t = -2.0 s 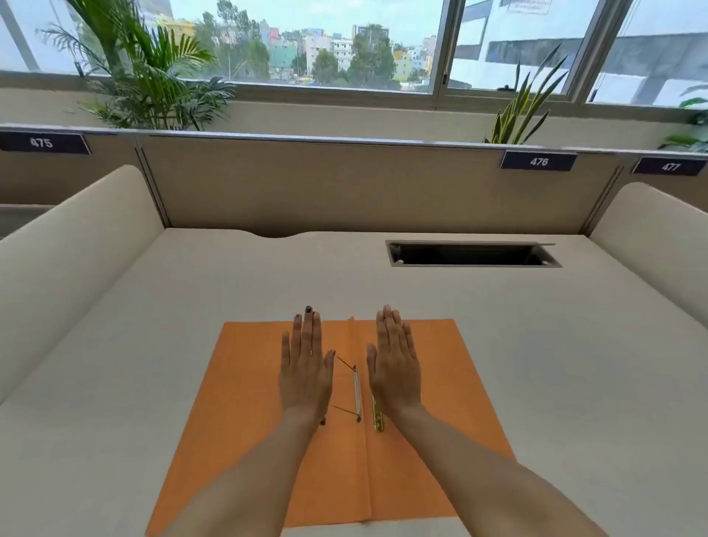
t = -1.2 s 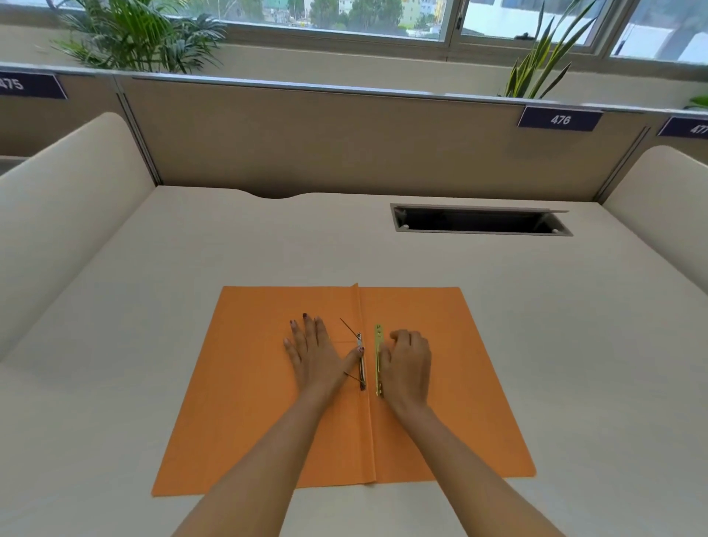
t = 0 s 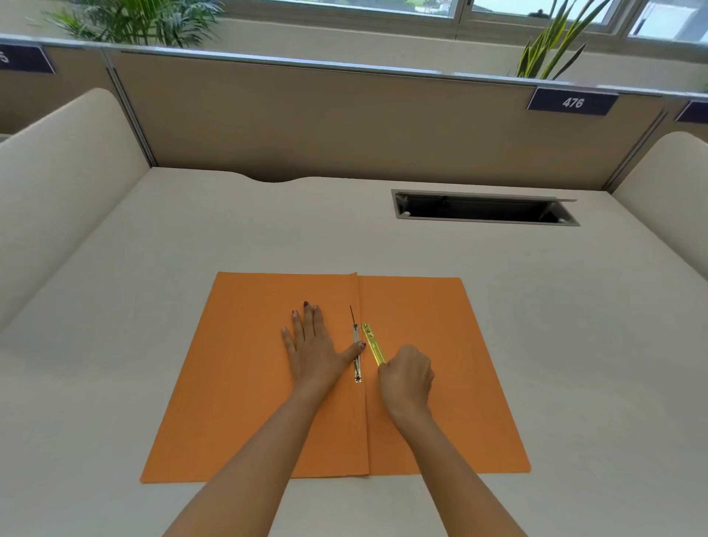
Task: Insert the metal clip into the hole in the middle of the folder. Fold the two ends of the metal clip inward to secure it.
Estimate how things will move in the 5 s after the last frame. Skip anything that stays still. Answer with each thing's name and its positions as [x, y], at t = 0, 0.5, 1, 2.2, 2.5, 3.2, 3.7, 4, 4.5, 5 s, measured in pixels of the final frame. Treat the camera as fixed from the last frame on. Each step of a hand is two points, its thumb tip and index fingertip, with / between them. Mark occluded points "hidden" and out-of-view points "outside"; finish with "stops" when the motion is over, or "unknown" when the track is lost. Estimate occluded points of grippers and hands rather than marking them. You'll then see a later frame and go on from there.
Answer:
gold metal clip bar: [378, 355] [378, 357] [376, 360] [357, 334] [359, 338] [356, 344] [356, 340] [354, 339] [351, 338] [347, 339]
left hand: [363, 340]/[311, 304] [363, 339]/[312, 304] [364, 339]/[312, 304] [345, 319]/[356, 307] [342, 323]/[352, 315] [346, 365]/[355, 356] [362, 366]/[361, 373] [365, 361]/[364, 370] [361, 356]/[362, 365] [356, 353]/[358, 356]
right hand: [399, 369]/[394, 374] [395, 367]/[393, 365] [389, 368]/[388, 365] [358, 341]/[359, 340] [359, 344]/[360, 344] [364, 357]/[364, 358] [366, 353]/[368, 357] [363, 354]/[366, 355] [359, 353]/[362, 354] [361, 363]/[357, 356]

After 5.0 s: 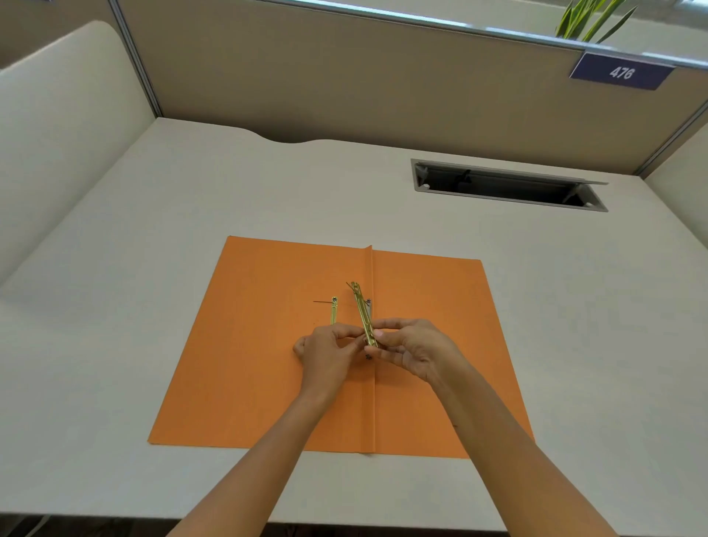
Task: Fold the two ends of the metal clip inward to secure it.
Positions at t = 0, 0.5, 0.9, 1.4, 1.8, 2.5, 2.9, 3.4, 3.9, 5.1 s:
gold metal clip bar: [364, 316] [367, 329] stops
left hand: [369, 329]/[371, 333] [358, 325]/[362, 301] [371, 340]/[373, 308] [372, 341]/[371, 313] [373, 342]/[370, 309] [374, 341]/[370, 307] [373, 341]/[369, 308] [373, 341]/[370, 307] [373, 340]/[371, 305] [372, 339]/[370, 313]
right hand: [373, 340]/[370, 332] [371, 353]/[373, 344] [384, 329]/[384, 328] [366, 302]/[367, 298] [383, 301]/[381, 300] [373, 292]/[372, 291] [379, 290]/[379, 290] [373, 282]/[374, 281] [369, 284]/[370, 283] [355, 352]/[367, 343]

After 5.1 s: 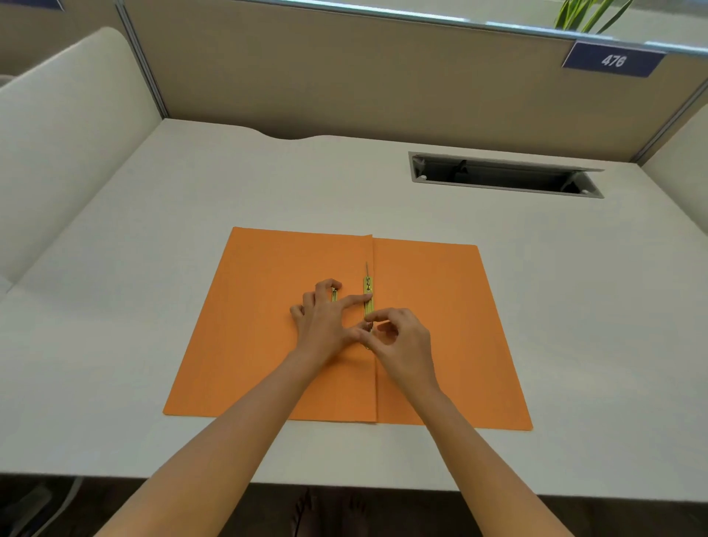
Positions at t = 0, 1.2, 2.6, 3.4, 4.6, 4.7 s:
left hand: [370, 320]/[368, 296] [372, 320]/[367, 296] [371, 321]/[368, 295] [371, 322]/[368, 295] [245, 318]/[190, 306] [230, 325]/[180, 326]
right hand: [354, 330]/[365, 322] [376, 330]/[375, 332] [380, 361]/[374, 352] [372, 372]/[368, 365] [384, 332]/[375, 320] [383, 332]/[374, 321]

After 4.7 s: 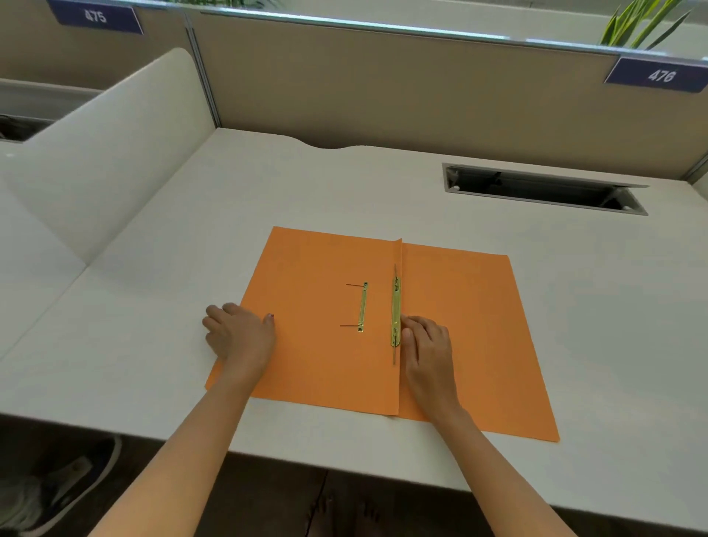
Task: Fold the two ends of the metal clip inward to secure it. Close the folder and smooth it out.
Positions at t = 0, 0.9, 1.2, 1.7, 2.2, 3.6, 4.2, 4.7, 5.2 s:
orange paper folder: [388, 321] [394, 314] [438, 315] [475, 319] [461, 338] [403, 211] [394, 213] stops
left hand: [267, 314]/[223, 312] [299, 247]/[321, 263] [416, 286]/[406, 270] [433, 321]/[415, 311] [410, 335]/[397, 321] [348, 204]/[343, 197] [347, 198]/[341, 195] [353, 201]/[338, 190] [366, 232]/[352, 211]
right hand: [410, 331]/[401, 320] [421, 329]/[409, 324] [472, 298]/[455, 299] [549, 295]/[549, 294] [512, 354]/[545, 355] [454, 207]/[460, 204] [437, 203]/[444, 203] [440, 206]/[454, 195] [413, 241]/[424, 226]

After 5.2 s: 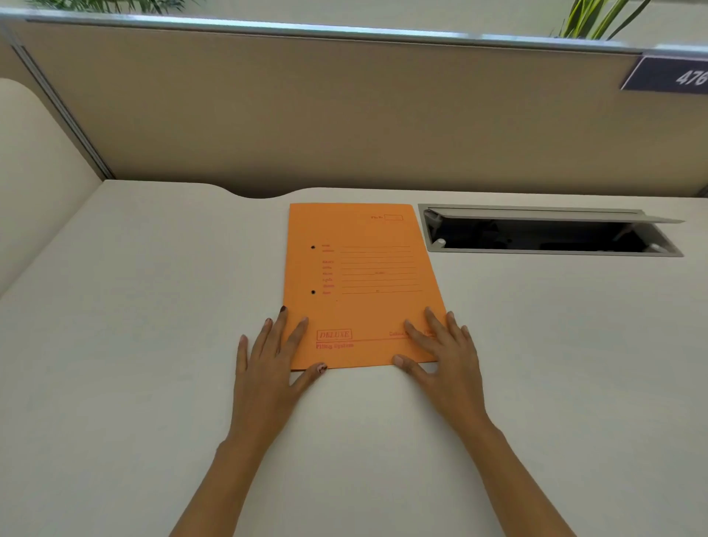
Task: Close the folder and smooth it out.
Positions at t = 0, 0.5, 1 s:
orange paper folder: [360, 281] [359, 252] [359, 242]
left hand: [321, 364]/[300, 315] [318, 319]/[303, 279] [314, 303]/[294, 268]
right hand: [395, 355]/[407, 320] [391, 315]/[407, 286] [397, 302]/[414, 276]

